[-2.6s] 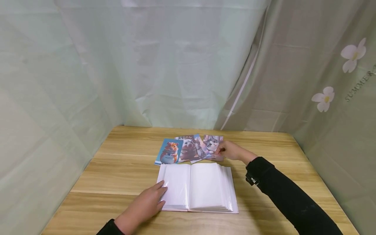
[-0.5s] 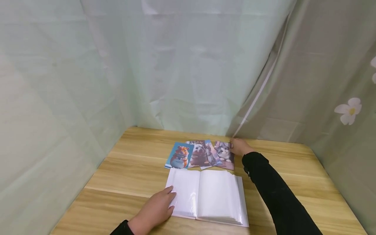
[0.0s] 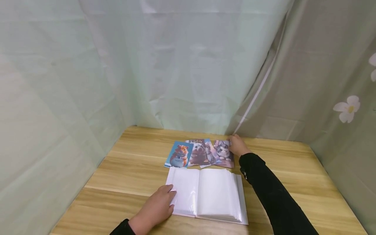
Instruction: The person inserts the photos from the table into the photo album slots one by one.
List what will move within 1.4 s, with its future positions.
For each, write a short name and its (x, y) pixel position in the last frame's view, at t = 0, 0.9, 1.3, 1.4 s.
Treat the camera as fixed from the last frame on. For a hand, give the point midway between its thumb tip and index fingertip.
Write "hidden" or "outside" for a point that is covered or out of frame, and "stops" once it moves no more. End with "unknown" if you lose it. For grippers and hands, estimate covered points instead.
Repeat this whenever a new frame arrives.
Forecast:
pink photo of gray and white cat: (223, 153) (229, 151) (236, 145) (234, 140)
right hand: (222, 144) (230, 139) (237, 132) (237, 130)

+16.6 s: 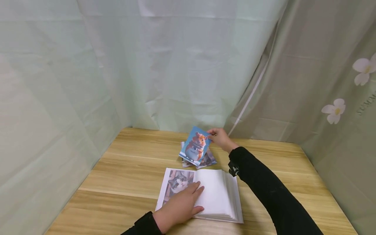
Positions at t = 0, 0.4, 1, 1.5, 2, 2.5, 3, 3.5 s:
blue photo of orange hamster: hidden (199, 146) (202, 147) (204, 151) (211, 156) stops

